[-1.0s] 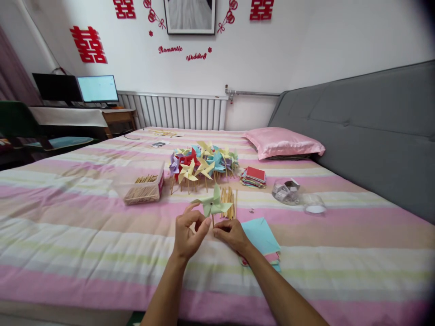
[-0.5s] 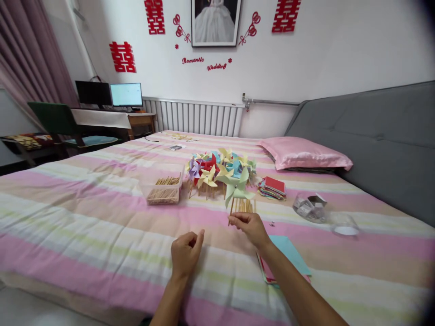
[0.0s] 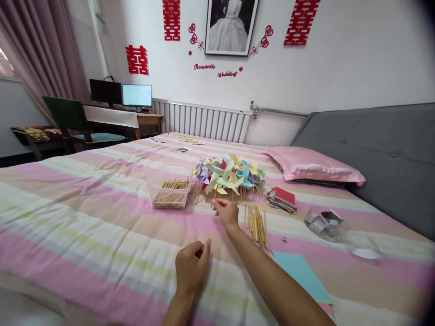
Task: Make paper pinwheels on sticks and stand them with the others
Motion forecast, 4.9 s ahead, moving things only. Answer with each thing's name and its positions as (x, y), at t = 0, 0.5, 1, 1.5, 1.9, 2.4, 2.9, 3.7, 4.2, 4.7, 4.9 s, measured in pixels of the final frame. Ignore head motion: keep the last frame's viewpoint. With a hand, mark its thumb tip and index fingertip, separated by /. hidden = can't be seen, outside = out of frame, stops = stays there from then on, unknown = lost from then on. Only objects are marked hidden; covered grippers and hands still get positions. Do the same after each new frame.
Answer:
light green paper pinwheel on a stick: (222, 180) (216, 182) (216, 184) (216, 186) (216, 186) (215, 186) (216, 181) stops
light blue paper square with diagonal slits: (302, 275) (302, 275) (302, 275) (302, 275) (302, 275) (302, 275) (302, 275) (302, 275) (302, 275) (299, 268) (298, 267)
left hand: (209, 241)/(203, 261) (210, 239)/(206, 258) (211, 240)/(207, 258) (211, 240)/(207, 259) (211, 241)/(207, 259) (212, 241)/(207, 259) (224, 241)/(218, 258) (308, 292)/(296, 261) (312, 297)/(296, 268) stops
right hand: (213, 200)/(211, 202) (208, 198)/(207, 199) (207, 202)/(205, 204) (207, 205)/(206, 207) (207, 206)/(206, 209) (208, 208)/(208, 209) (229, 228)/(227, 222) (346, 298)/(326, 270) (335, 299)/(321, 271) (325, 296)/(314, 265) (325, 293)/(314, 267)

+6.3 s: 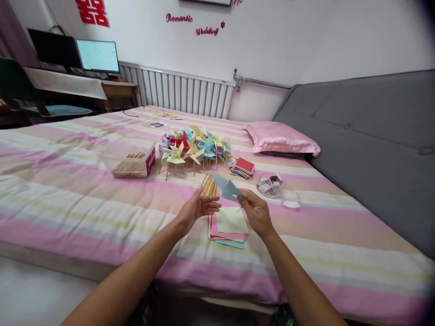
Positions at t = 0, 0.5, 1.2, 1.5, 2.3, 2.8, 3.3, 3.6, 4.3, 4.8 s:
light blue paper square with diagonal slits: (227, 187) (233, 206) (216, 200) (223, 207) (223, 220) stops
left hand: (202, 185)/(221, 200) (228, 194)/(228, 194) (213, 196)/(211, 198) (219, 202)/(218, 202) (224, 210)/(224, 216) (225, 212)/(224, 218) (226, 211)/(226, 219) stops
right hand: (238, 197)/(232, 192) (253, 206)/(243, 204) (239, 215)/(237, 198) (234, 223)/(224, 216) (233, 229)/(226, 225) (232, 228)/(231, 227) (230, 221)/(233, 225) (230, 219)/(235, 224) stops

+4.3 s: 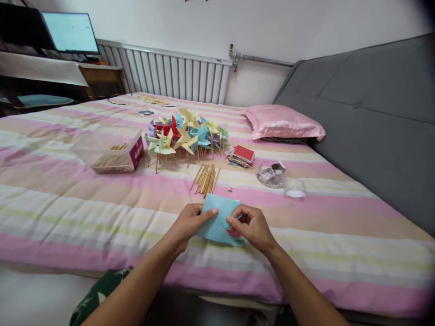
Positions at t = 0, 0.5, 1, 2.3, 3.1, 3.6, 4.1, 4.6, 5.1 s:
light blue paper square with diagonal slits: (220, 218) (221, 218) (222, 219) (223, 219) (222, 217) (225, 219) (224, 219) (211, 208) (216, 207)
left hand: (221, 210)/(221, 216) (222, 211)/(223, 217) (226, 216)/(224, 219) (226, 216)/(224, 218) (225, 214)/(225, 214) (227, 218)/(224, 221) (224, 215)/(223, 215) (211, 203)/(210, 201) (219, 209)/(219, 206)
right hand: (226, 218)/(233, 223) (227, 217)/(233, 222) (227, 217)/(234, 222) (227, 217)/(234, 221) (229, 216)/(229, 200) (234, 209)/(233, 200) (248, 198)/(250, 191) (225, 228)/(217, 215) (226, 219)/(226, 221)

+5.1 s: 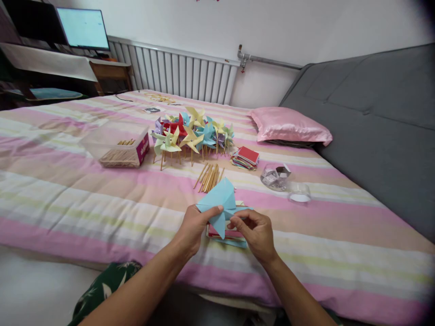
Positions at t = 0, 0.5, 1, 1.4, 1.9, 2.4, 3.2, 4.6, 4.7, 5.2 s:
light blue paper square with diagonal slits: (221, 206) (224, 206) (226, 206) (227, 207) (225, 206) (230, 211) (229, 223) stops
left hand: (225, 208)/(224, 205) (229, 208)/(229, 204) (231, 210)/(230, 213) (233, 211)/(230, 217) (229, 207)/(228, 203) (234, 213)/(233, 214) (234, 222)/(231, 223) (233, 218)/(230, 218) stops
right hand: (231, 219)/(230, 220) (232, 214)/(233, 220) (233, 212)/(234, 220) (232, 213)/(234, 221) (234, 215)/(246, 207) (234, 212)/(236, 216) (231, 220)/(232, 221) (233, 216)/(233, 218) (234, 214)/(235, 219) (251, 202)/(250, 203)

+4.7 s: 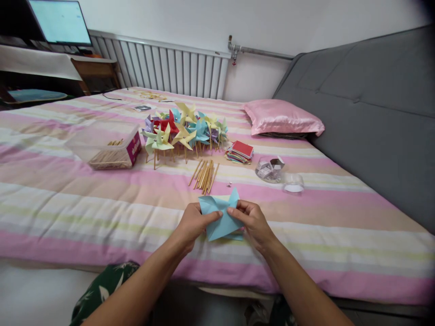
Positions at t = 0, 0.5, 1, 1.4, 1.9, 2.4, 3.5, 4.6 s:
light blue paper square with diagonal slits: (222, 216) (222, 218) (207, 201) (218, 194) (225, 187) (227, 189) (229, 193) (231, 199)
left hand: (225, 213)/(223, 213) (225, 215)/(223, 213) (207, 196)/(205, 194) (219, 192)/(216, 191) (227, 187)/(225, 186) (231, 190)/(229, 189) (234, 195)/(232, 196) (233, 200)/(232, 200)
right hand: (227, 209)/(229, 213) (243, 196)/(243, 197) (223, 218)/(219, 206) (222, 212)/(217, 209) (230, 198)/(228, 198) (235, 194)/(235, 198) (234, 197)/(235, 205) (235, 198)/(242, 188)

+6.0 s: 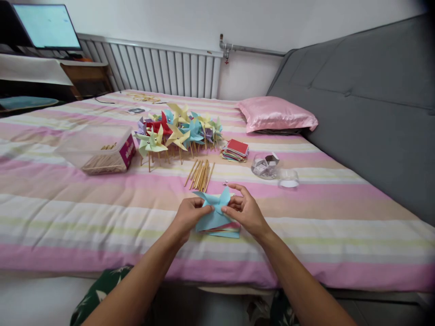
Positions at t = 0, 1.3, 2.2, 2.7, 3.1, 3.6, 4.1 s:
light blue paper square with diagonal slits: (216, 210) (208, 200) (214, 200) (216, 197) (202, 196) stops
left hand: (216, 208)/(213, 209) (210, 201)/(203, 206) (217, 202)/(215, 205) (217, 203)/(214, 207) (204, 196)/(202, 202) stops
right hand: (222, 208)/(228, 186) (212, 211)/(212, 214) (219, 205)/(218, 209) (219, 204)/(217, 209) (226, 200)/(227, 197) (229, 191)/(222, 183) (234, 191)/(229, 193)

